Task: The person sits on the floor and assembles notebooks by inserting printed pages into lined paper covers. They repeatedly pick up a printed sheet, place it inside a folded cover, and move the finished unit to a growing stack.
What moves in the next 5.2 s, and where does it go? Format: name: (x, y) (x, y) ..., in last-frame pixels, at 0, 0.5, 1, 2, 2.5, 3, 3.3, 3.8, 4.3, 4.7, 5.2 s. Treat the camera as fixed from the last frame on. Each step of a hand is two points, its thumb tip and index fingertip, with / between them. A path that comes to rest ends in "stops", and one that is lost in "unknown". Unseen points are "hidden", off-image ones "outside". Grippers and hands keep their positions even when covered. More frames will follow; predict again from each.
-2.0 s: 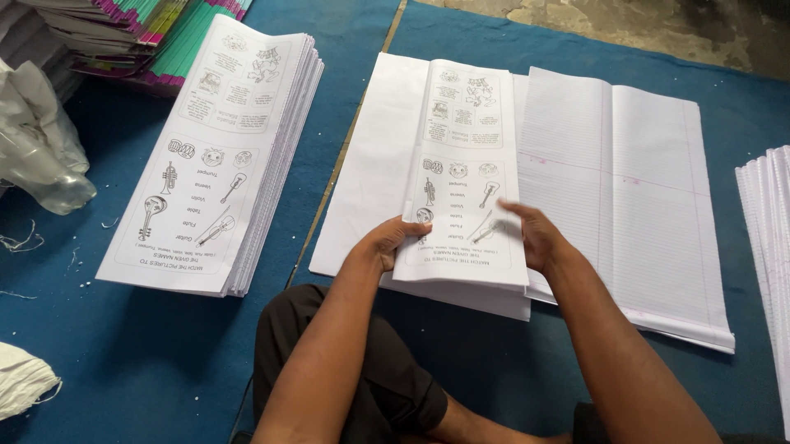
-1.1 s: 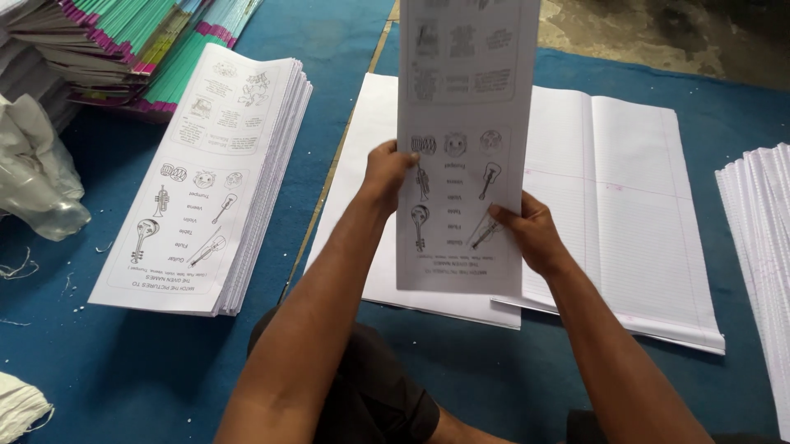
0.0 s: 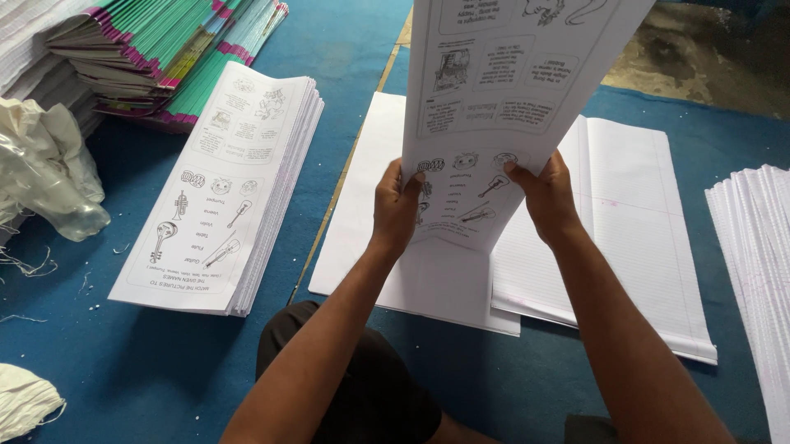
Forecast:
folded booklet with printed picture page: (479, 130) (479, 121) (472, 122) (286, 133) (228, 172) (230, 176) (234, 176) (236, 180) (222, 179) stops
left hand: (420, 171)/(422, 166) (419, 178)/(424, 187) (414, 185)/(418, 191) (224, 169)/(222, 162) (166, 210)/(165, 206) (168, 212)/(164, 206) (174, 213)/(156, 203) (180, 219)/(150, 199) (324, 193)/(314, 169) (433, 239)/(426, 224) (486, 273)/(488, 264)
right hand: (508, 168)/(510, 148) (503, 175)/(506, 154) (490, 197)/(489, 185) (297, 198)/(307, 178) (229, 229)/(248, 206) (234, 229)/(262, 207) (241, 229)/(277, 218) (242, 233)/(283, 217) (356, 212)/(373, 199) (474, 240)/(483, 230) (500, 292)/(517, 276)

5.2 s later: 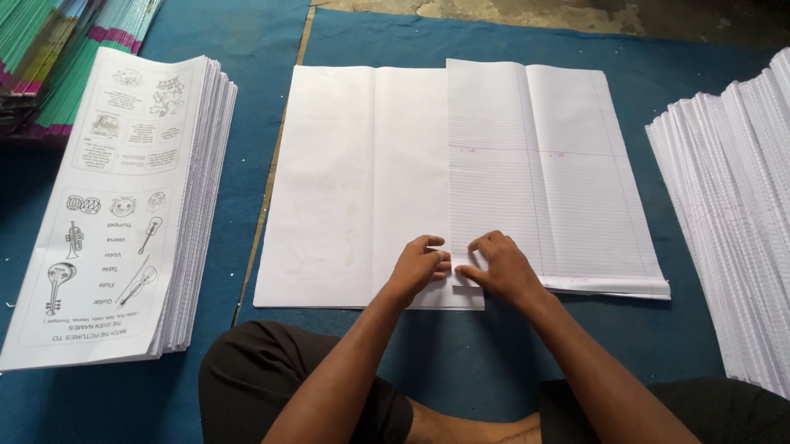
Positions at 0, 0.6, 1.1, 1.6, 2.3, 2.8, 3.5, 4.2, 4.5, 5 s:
left hand: (440, 252)/(442, 241) (441, 254)/(440, 247) (442, 253)/(441, 246) (444, 254)/(442, 247) (442, 264)/(446, 251) (440, 263)/(445, 252) (443, 263)/(445, 248) (458, 262)/(464, 274) stops
right hand: (457, 270)/(472, 249) (465, 288)/(471, 274) (465, 279)/(476, 278) (472, 269)/(473, 267) (474, 280)/(477, 277) (472, 282)/(477, 279) (470, 282)/(474, 270) (474, 273)/(478, 269) (474, 272)/(478, 268) (472, 267)/(476, 267)

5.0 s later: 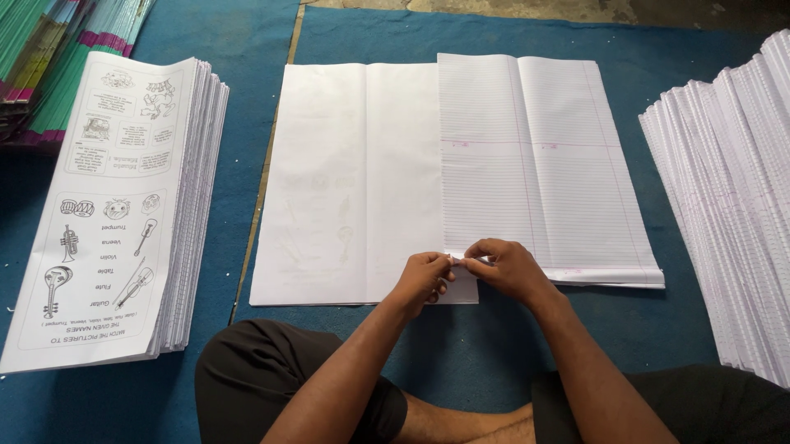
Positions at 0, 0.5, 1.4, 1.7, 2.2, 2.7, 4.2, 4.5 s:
left hand: (451, 258)/(457, 267) (449, 266)/(451, 274) (467, 222)/(463, 238) (459, 239)/(458, 247) stops
right hand: (463, 261)/(468, 261) (471, 250)/(472, 250) (508, 228)/(508, 233) (571, 224)/(575, 224) (688, 186)/(701, 170) outside (788, 201)/outside (782, 234)/outside

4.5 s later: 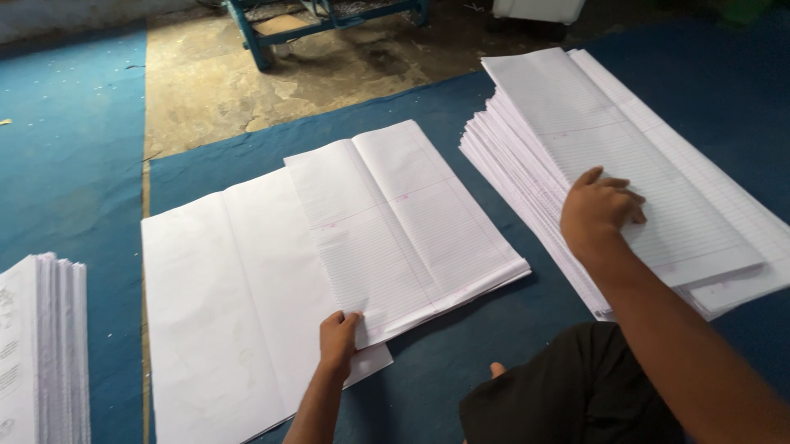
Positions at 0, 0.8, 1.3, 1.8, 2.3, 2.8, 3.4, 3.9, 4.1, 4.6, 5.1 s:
folded bundle of lined pages: (607, 154) (489, 101) (428, 193) (439, 196) (444, 199) (447, 201) (447, 202) (447, 204) (446, 205) (445, 205) (434, 194)
large creased lined sheets: (393, 218) (393, 221) (374, 227) (388, 220) (392, 221) (397, 219) (396, 219) (396, 218) (395, 218) (395, 216) (382, 219)
left hand: (358, 312)/(361, 323) (358, 314)/(361, 323) (358, 315)/(361, 323) (358, 316)/(360, 322) (358, 316)/(359, 322) (358, 316)/(359, 322) (357, 318)/(359, 323) (356, 316)/(359, 322) (355, 316)/(358, 323) (357, 317)/(358, 323) (384, 270)/(387, 280)
right hand: (576, 215)/(604, 165) (496, 143)/(505, 125) (450, 195)/(453, 180) (472, 207)/(477, 190) (475, 211)/(479, 195) (479, 214)/(487, 198) (476, 215)/(488, 196) (478, 218)/(488, 200) (477, 218)/(487, 200) (482, 227)/(494, 207) (406, 217)/(419, 216)

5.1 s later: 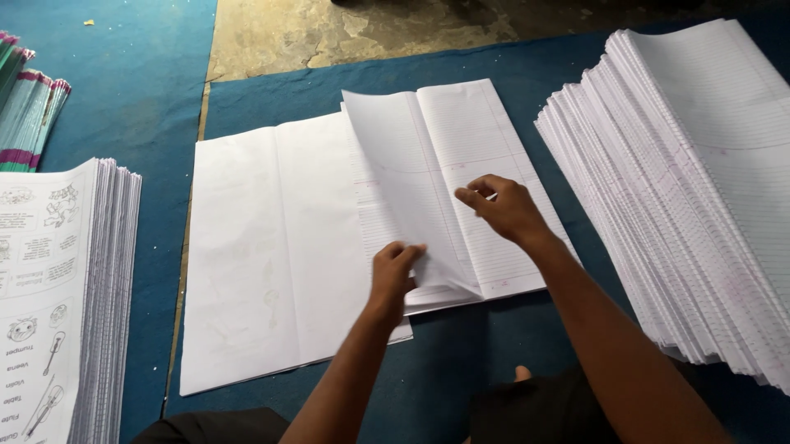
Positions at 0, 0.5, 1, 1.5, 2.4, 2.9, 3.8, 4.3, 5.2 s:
large creased lined sheets: (430, 191) (481, 199) (496, 188) (496, 180) (485, 189) (458, 186) (338, 220) stops
white sheet with pictures on one side: (286, 241) (286, 241) (286, 241) (286, 241) (286, 241) (286, 241) (267, 237) stops
left hand: (422, 246)/(423, 256) (487, 240)/(489, 249) (473, 282)/(475, 280) (497, 272)/(496, 275) (456, 276)/(458, 276) (374, 274)/(376, 278) (201, 329)/(192, 331) (203, 326)/(193, 327) (200, 311)/(192, 314)
right hand: (455, 194)/(470, 194) (524, 210)/(537, 200) (562, 232)/(565, 227) (563, 228)/(566, 230) (516, 231)/(528, 239) (491, 230)/(490, 217) (377, 270)/(375, 259) stops

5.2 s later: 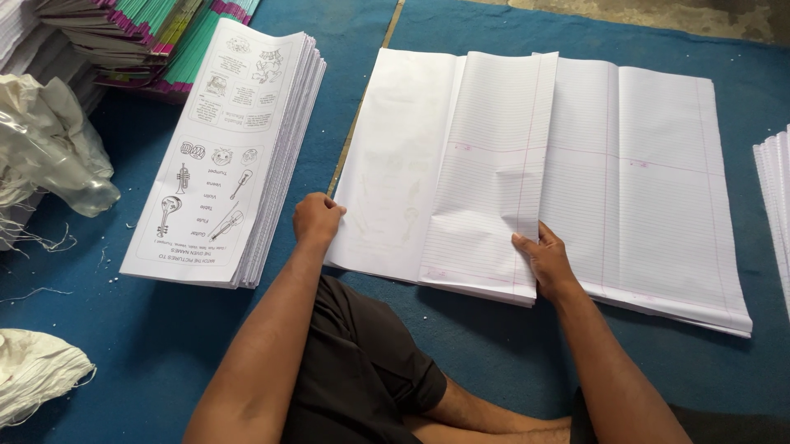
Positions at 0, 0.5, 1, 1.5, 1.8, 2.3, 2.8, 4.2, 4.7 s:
large creased lined sheets: (492, 170) (493, 169) (492, 170) (493, 170) (492, 171) (492, 170) (493, 166) (521, 171) hidden
white sheet with pictures on one side: (430, 163) (431, 162) (432, 162) (432, 162) (432, 162) (431, 161) (422, 162) (474, 161) (491, 166)
left hand: (343, 210)/(335, 210) (349, 213)/(335, 203) (349, 212)/(340, 199) (348, 212)/(340, 198) (348, 213)/(340, 201) (357, 192)/(354, 196) (353, 184)/(355, 189) (512, 212)/(505, 223) (521, 222)/(516, 240)
right hand: (514, 236)/(515, 223) (514, 237)/(517, 222) (515, 236)/(515, 223) (515, 236)/(515, 224) (514, 236)/(515, 223) (515, 236)/(514, 223) (519, 233)/(518, 218) (517, 236)/(518, 217) (527, 226)/(519, 215)

